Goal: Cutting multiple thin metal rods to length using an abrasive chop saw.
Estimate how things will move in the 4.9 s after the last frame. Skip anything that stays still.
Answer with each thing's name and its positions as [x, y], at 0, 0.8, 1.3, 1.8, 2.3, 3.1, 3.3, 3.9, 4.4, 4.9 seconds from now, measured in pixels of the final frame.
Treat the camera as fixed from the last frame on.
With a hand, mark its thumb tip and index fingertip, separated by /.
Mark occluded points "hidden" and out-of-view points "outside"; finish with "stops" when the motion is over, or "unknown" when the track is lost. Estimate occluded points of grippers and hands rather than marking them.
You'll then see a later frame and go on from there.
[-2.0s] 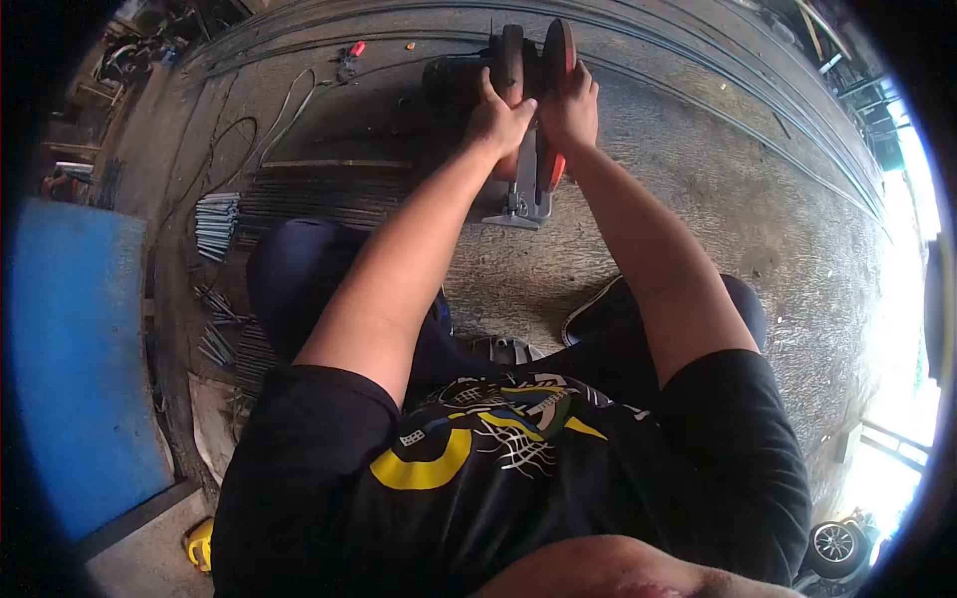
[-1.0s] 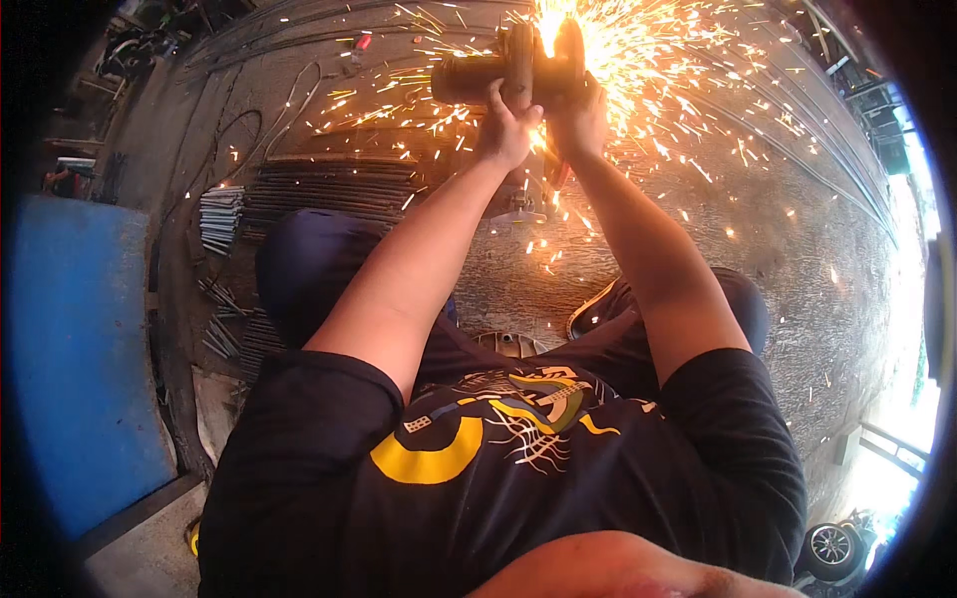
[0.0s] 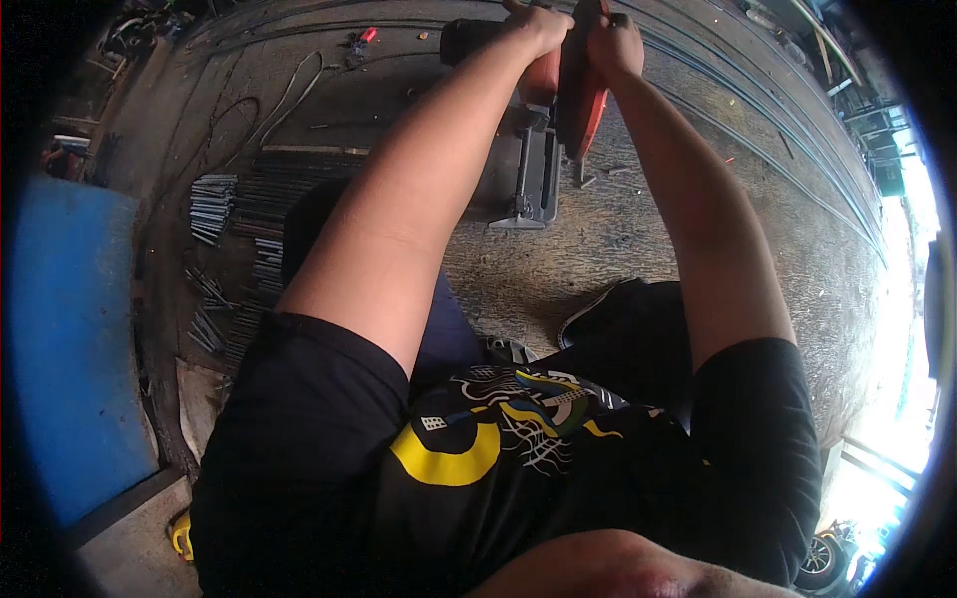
red chop saw head: [556, 63] [538, 80] [539, 85] [542, 81] [541, 84] [537, 98] [536, 94] [571, 36] [574, 31] [555, 26]
left hand: [572, 43]/outside [552, 115]/[507, 82] [550, 120]/[512, 97] [546, 120]/[514, 101] [546, 124]/[509, 103] [540, 151]/[508, 131] [536, 150]/[503, 130] outside outside [501, 204]/[493, 191]
right hand: [597, 15]/[608, 22] [581, 104]/[598, 90] [582, 105]/[597, 93] [578, 107]/[597, 92] [579, 107]/[595, 95] [571, 133]/[589, 119] [568, 134]/[586, 119] [604, 17]/[608, 6] outside [574, 199]/[578, 209]

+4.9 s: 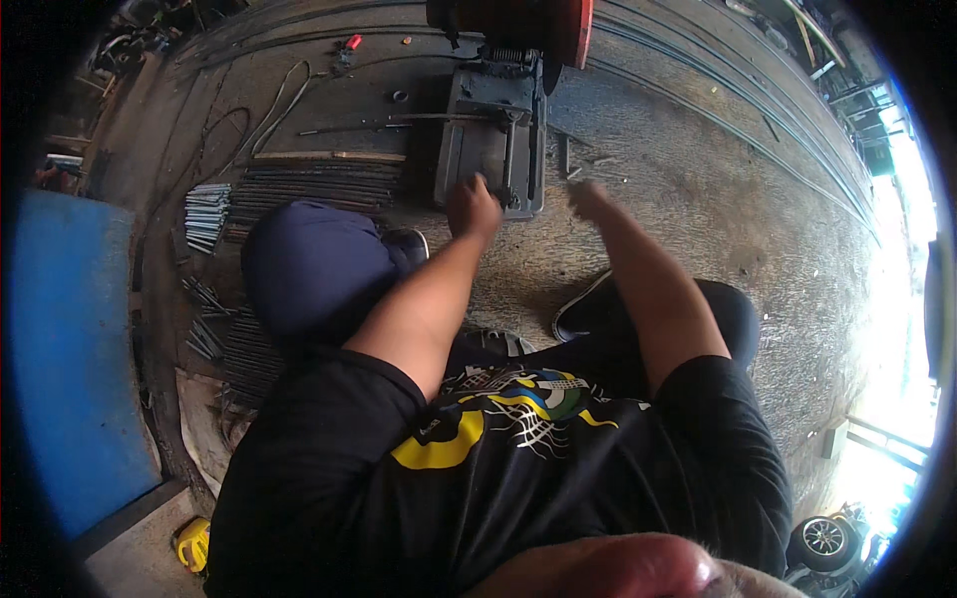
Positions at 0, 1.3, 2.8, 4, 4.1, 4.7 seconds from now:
left hand: [488, 197]/[480, 184] [513, 251]/[481, 208] [515, 264]/[519, 241] [504, 252]/[504, 215] [505, 253]/[504, 216] [488, 258]/[486, 245]
right hand: [560, 190]/[565, 199] [507, 215]/[518, 234] [563, 256]/[569, 257] [564, 256]/[563, 252] stops

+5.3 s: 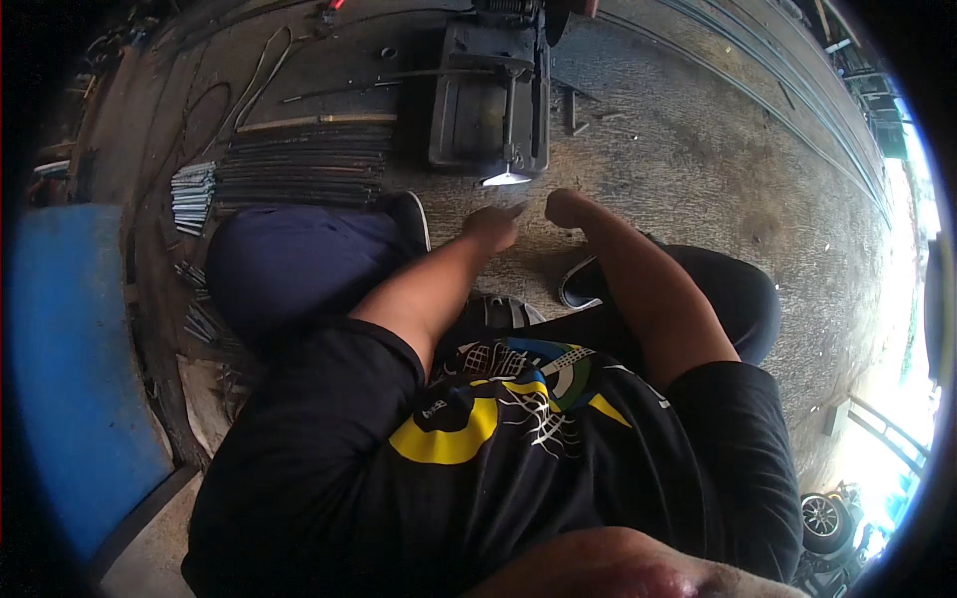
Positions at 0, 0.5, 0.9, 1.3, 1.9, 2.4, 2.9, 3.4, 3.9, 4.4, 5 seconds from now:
thin metal rod: [456, 72] [456, 72] [456, 72] [456, 72] [456, 72] [456, 72] [456, 72] [449, 66] [403, 23] [491, 15] [540, 43]
left hand: [505, 232]/[517, 214] [510, 230]/[517, 198] [499, 231]/[504, 212] [515, 232]/[533, 200] [511, 258]/[500, 260] [472, 229]/[466, 238] [403, 97]/[409, 101] [379, 68]/[385, 70] outside outside outside
right hand: [555, 216]/[558, 215] [559, 226]/[562, 224] [553, 223]/[561, 220] [549, 218]/[556, 219] [558, 221]/[565, 221] [490, 211]/[496, 210] [429, 82]/[421, 89] [433, 80]/[432, 83] [409, 43]/[415, 40] [471, 71]/[476, 50] [600, 60]/[561, 42]

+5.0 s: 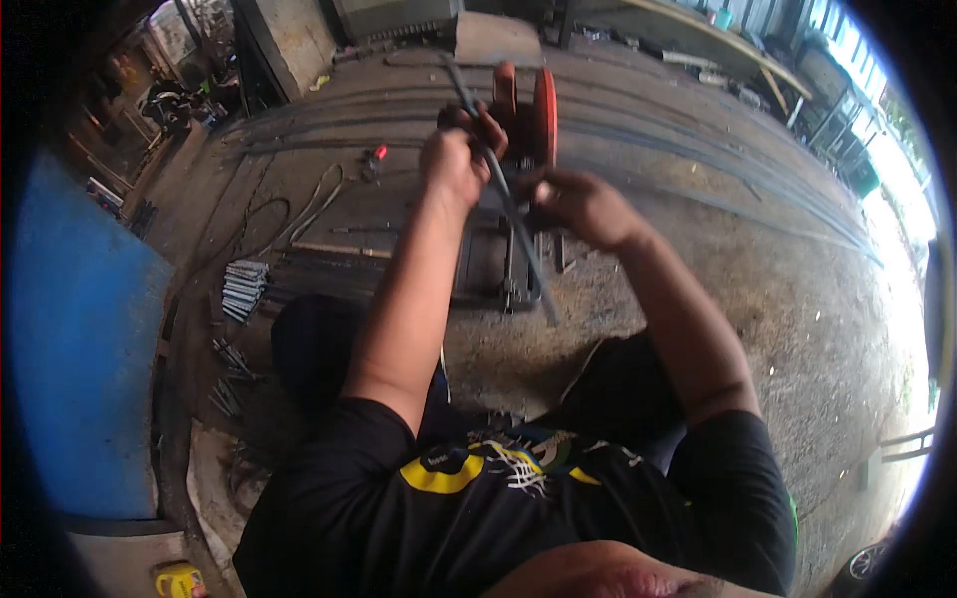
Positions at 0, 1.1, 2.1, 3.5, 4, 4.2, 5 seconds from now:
red chop saw head: [519, 118] [519, 118] [516, 113] [500, 150] stops
thin metal rod: [501, 187] [518, 153] [593, 202] [563, 256] stops
left hand: [470, 121]/[477, 114] [468, 166]/[487, 160] [507, 51]/[504, 47] [500, 123]/[493, 122] stops
right hand: [532, 191]/[517, 186] [543, 171]/[535, 182] [602, 190]/[586, 197] [546, 256]/[541, 276] [546, 254]/[541, 271] [545, 254]/[539, 270] [548, 253]/[547, 262]

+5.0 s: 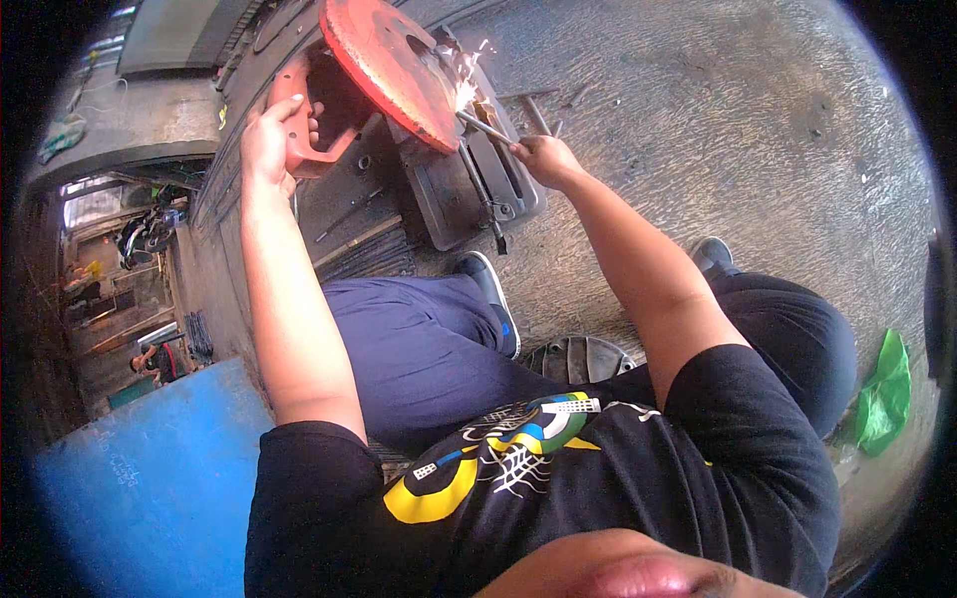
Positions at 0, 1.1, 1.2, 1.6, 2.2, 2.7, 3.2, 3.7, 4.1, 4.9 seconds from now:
thin metal rod: [522, 149] [528, 192] [529, 193] [529, 158] [545, 72] [545, 75] [545, 76] [526, 180] [522, 189] [530, 179]
right hand: [511, 147]/[520, 152] [506, 159]/[506, 183] [508, 160]/[506, 184] [516, 147]/[525, 165] [517, 82]/[526, 82] [513, 83]/[521, 83] [512, 83]/[523, 82] [504, 152]/[510, 173] [497, 155]/[501, 179] [502, 154]/[503, 168]

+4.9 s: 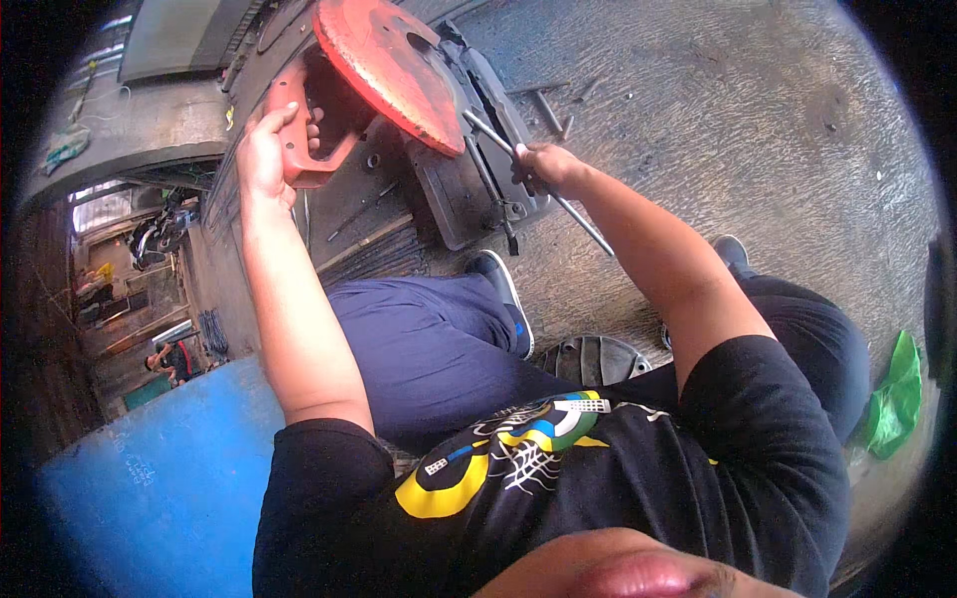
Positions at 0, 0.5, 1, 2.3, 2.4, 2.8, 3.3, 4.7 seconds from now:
thin metal rod: [541, 176] [542, 169] [537, 160] [537, 163] [539, 165] [542, 180] [539, 181] [536, 156]

